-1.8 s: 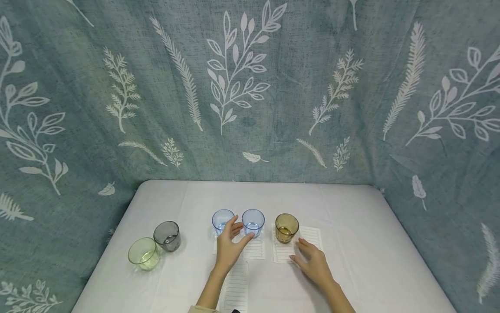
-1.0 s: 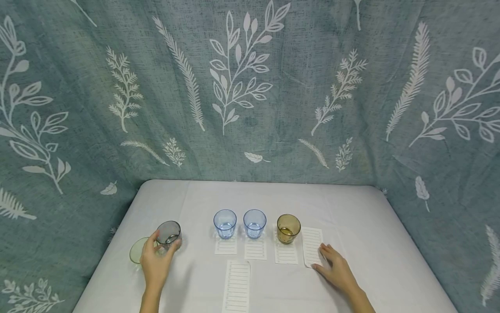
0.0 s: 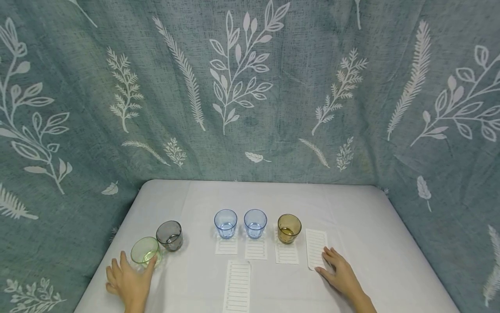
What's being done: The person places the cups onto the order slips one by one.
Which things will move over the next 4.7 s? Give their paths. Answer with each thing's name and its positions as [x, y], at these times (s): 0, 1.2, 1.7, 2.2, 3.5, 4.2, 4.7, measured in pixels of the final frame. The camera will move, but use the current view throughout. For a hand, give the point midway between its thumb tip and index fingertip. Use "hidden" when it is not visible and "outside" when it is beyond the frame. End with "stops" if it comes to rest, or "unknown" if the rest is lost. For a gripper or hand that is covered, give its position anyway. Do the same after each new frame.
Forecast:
light green glass cup: [145, 253] [145, 253] [146, 250] [152, 235] [249, 213] [289, 213] [311, 218]
left hand: [149, 252] [153, 251] [153, 249] [160, 233] [252, 212] [291, 210] [313, 216]

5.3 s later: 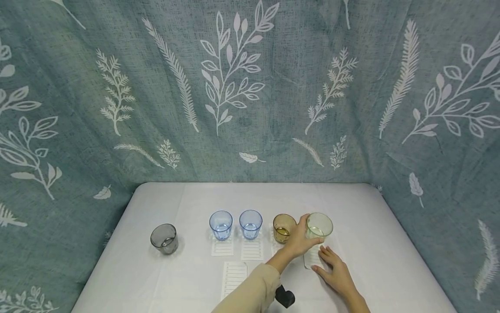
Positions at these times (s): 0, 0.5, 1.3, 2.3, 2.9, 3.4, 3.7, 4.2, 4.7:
light green glass cup: [319, 227] [316, 233] [317, 236] stops
left hand: [320, 224] [317, 230] [318, 233] [315, 234] [308, 237] [241, 234] [195, 238] [162, 244] [171, 238]
right hand: [319, 255] [318, 254] [319, 254] [319, 254] [319, 255] [320, 256] [311, 258] [276, 266] [238, 275]

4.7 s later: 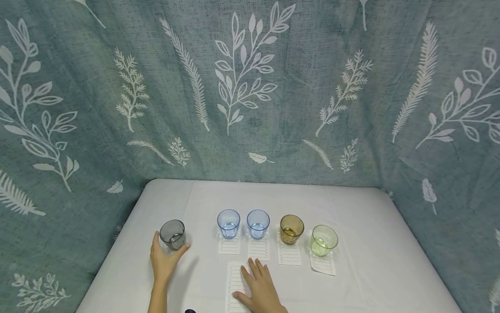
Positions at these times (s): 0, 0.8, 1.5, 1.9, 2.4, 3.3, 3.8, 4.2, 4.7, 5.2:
smoky gray glass cup: [173, 235] [173, 235] [173, 234] [173, 235] [173, 233] [182, 236] [201, 240] [216, 248] [226, 257] [234, 264]
right hand: [245, 274] [246, 271] [245, 297] [245, 295] [247, 291] stops

